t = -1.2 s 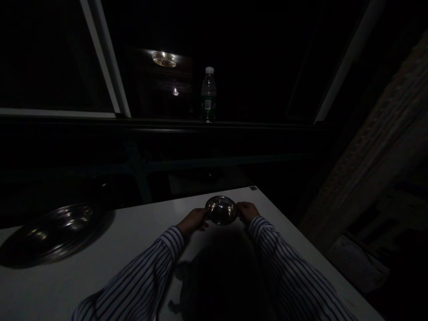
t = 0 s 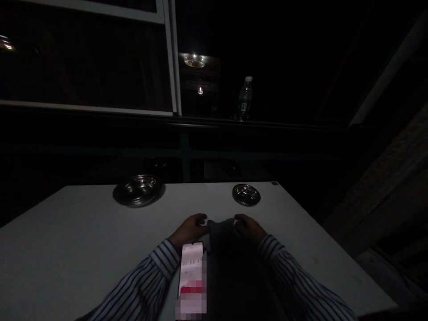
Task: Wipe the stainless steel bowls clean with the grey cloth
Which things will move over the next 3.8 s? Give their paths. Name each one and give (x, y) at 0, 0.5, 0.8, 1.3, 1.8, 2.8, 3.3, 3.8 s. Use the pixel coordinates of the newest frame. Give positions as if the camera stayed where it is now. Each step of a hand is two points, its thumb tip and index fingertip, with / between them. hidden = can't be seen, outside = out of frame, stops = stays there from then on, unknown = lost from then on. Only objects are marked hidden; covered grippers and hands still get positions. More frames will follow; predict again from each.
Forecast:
left hand: (211, 228)/(209, 219) (169, 217)/(171, 222) (135, 209)/(139, 212) (113, 196)/(116, 196) (115, 195)/(121, 197) (115, 196)/(123, 198) (115, 194)/(125, 197) unknown

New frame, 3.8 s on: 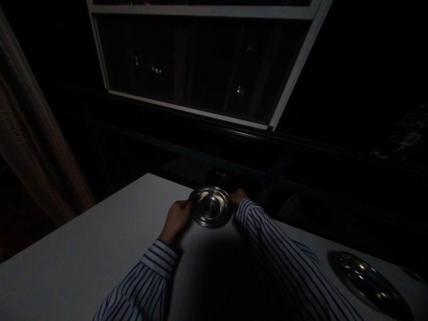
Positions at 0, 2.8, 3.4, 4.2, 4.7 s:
medium stainless steel bowl: (211, 205) outside outside outside outside
grey cloth: outside outside outside outside (346, 317)
right hand: (226, 200)/(227, 198) (323, 284)/(323, 286) outside outside/(348, 280) (382, 314)/(337, 271)

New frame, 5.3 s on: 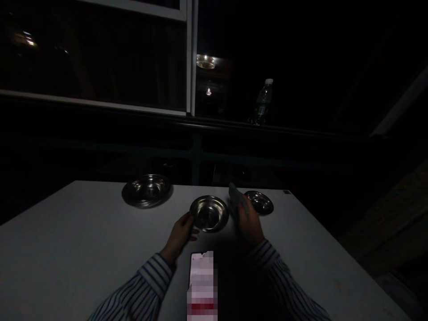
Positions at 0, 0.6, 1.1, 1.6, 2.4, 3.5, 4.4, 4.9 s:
grey cloth: (237, 202) (224, 216) (215, 227) (216, 219) (209, 219) (206, 223) (206, 222) (210, 229)
left hand: (196, 216)/(195, 212) (194, 213)/(196, 206) (198, 213)/(198, 205) (200, 212)/(198, 203) (195, 210)/(199, 215) (195, 209)/(199, 215) (194, 211)/(196, 222) (193, 210)/(195, 223)

